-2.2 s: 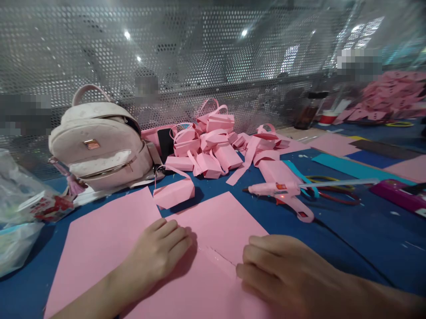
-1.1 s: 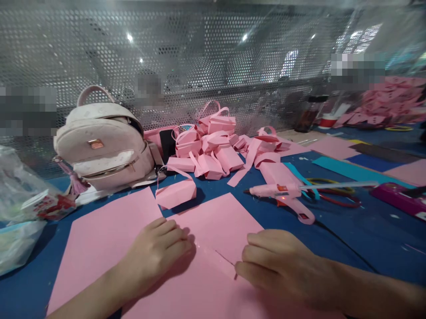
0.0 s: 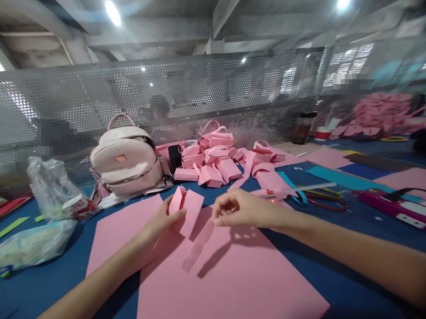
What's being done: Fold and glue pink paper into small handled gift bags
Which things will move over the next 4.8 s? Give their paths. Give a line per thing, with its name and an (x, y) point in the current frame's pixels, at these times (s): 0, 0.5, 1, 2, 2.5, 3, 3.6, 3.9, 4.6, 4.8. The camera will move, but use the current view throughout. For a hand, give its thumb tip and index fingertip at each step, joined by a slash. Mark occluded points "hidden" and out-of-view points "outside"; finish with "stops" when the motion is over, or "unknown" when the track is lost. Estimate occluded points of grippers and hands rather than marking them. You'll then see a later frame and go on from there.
small pink paper gift bag: (187, 212) (182, 216) (188, 220) (189, 219) (190, 223) (191, 223) (187, 220) (180, 212) stops
narrow pink paper strip: (198, 245) (188, 221) (195, 224) (199, 223) (203, 231) (204, 231) (199, 223) (189, 213) stops
left hand: (190, 208)/(184, 195) (189, 211)/(185, 214) (185, 218)/(192, 209) (177, 206)/(184, 205) (180, 207)/(185, 207) (180, 209)/(185, 204) (177, 207)/(181, 199) (172, 206)/(176, 200) (170, 207)/(177, 204) (170, 208)/(175, 199)
right hand: (212, 225)/(217, 225) (196, 204)/(197, 205) (204, 204)/(203, 205) (215, 212)/(215, 211) (217, 215)/(216, 213) (214, 212)/(215, 212) (214, 207)/(208, 202) (203, 232)/(187, 216) (203, 243)/(186, 231) (204, 238)/(186, 228)

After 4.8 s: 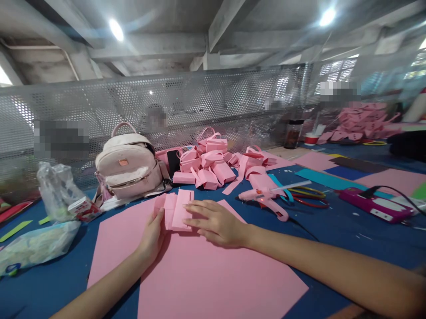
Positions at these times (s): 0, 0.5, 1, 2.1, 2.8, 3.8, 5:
small pink paper gift bag: (178, 211) (183, 220) (186, 222) (186, 220) (184, 221) (182, 222) (183, 218)
narrow pink paper strip: (187, 211) (191, 225) (194, 227) hidden hidden hidden hidden
left hand: (169, 205)/(174, 198) (173, 208)/(179, 202) (174, 213)/(172, 200) (190, 236)/(186, 214) (189, 236)/(191, 220) (191, 226)/(192, 227) (190, 231)/(178, 240)
right hand: (199, 231)/(183, 223) (198, 225)/(193, 220) (196, 217)/(194, 201) (194, 219)/(196, 201) (192, 227)/(193, 206) (192, 231)/(190, 211) (190, 232)/(188, 210)

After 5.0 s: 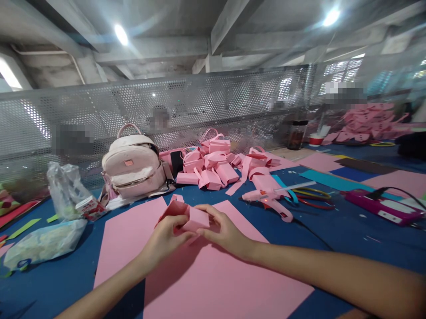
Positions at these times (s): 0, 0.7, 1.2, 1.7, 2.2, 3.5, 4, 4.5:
small pink paper gift bag: (188, 217) (187, 214) (189, 215) (189, 210) (190, 208) (191, 206) stops
left hand: (195, 230)/(182, 239) (188, 232)/(183, 234) (195, 231)/(183, 238) (184, 225)/(178, 228) (185, 223)/(186, 220) (189, 222)/(189, 223) (183, 217)/(197, 212) (184, 221)/(195, 210)
right hand: (195, 230)/(192, 210) (198, 218)/(195, 210) (194, 231)/(200, 222) (198, 216)/(203, 214) (200, 211)/(201, 207) (202, 208)/(202, 203) (200, 209)/(200, 204) (203, 206)/(203, 202)

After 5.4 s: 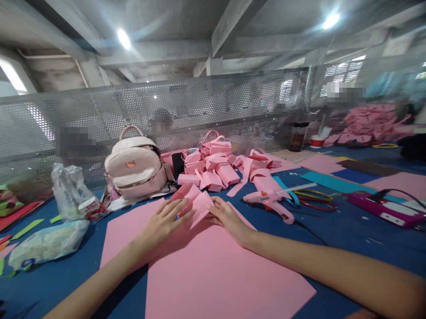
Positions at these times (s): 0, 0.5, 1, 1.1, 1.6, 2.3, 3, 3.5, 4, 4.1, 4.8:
small pink paper gift bag: (195, 206) (195, 211) (197, 211) (197, 212) (195, 212) (194, 215) (194, 214) (196, 209) (197, 211) (197, 211) (197, 217)
left hand: (185, 225)/(195, 212) (181, 222)/(196, 213) (182, 221)/(196, 215) (182, 220)/(197, 215) (192, 230)/(195, 219) (197, 241)/(190, 224) (197, 235)/(192, 222) (193, 227)/(197, 226) (190, 228)/(200, 220) (189, 227)/(200, 221) (190, 229)/(203, 228)

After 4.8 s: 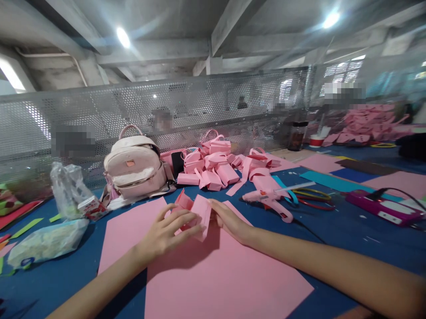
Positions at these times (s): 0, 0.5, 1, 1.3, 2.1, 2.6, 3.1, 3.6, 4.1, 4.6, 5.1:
small pink paper gift bag: (196, 215) (196, 220) (195, 218) (195, 206) (190, 216) (193, 215) stops
left hand: (189, 227)/(202, 226) (195, 241)/(208, 237) (194, 248)/(208, 241) (178, 217)/(196, 206) (175, 199)/(192, 192) (189, 212)/(192, 194) (189, 210)/(191, 193) (190, 211)/(191, 194) (186, 223)/(192, 195) (187, 225)/(193, 196) (192, 223)/(195, 202)
right hand: (206, 199)/(203, 207) (206, 201)/(204, 211) (205, 201)/(201, 209) (208, 198)/(204, 202) (204, 204)/(203, 208) (203, 209)/(197, 212) (203, 211)/(195, 209) (203, 211)/(194, 209) (202, 212)/(194, 207) (202, 212)/(194, 207) (197, 228)/(191, 208)

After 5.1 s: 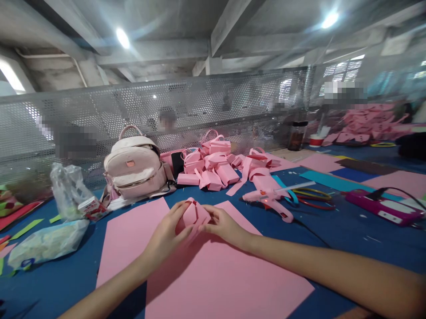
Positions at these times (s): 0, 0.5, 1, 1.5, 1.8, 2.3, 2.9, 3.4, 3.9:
small pink paper gift bag: (194, 218) (196, 216) (198, 213) (199, 215) (202, 214) (191, 224) (171, 220) (176, 221) (190, 281)
left hand: (192, 223)/(195, 203) (192, 223)/(194, 203) (195, 228)/(194, 197) (197, 231)/(197, 201) (193, 226)/(202, 205) (182, 201)/(180, 190) (169, 189)/(170, 175) (179, 207)/(182, 185) (170, 194)/(174, 182)
right hand: (197, 228)/(191, 208) (196, 229)/(191, 209) (201, 210)/(203, 213) (200, 215)/(206, 214) (200, 212)/(207, 212) (200, 218)/(200, 211) (196, 226)/(195, 209) (196, 233)/(193, 205) (212, 260)/(200, 250)

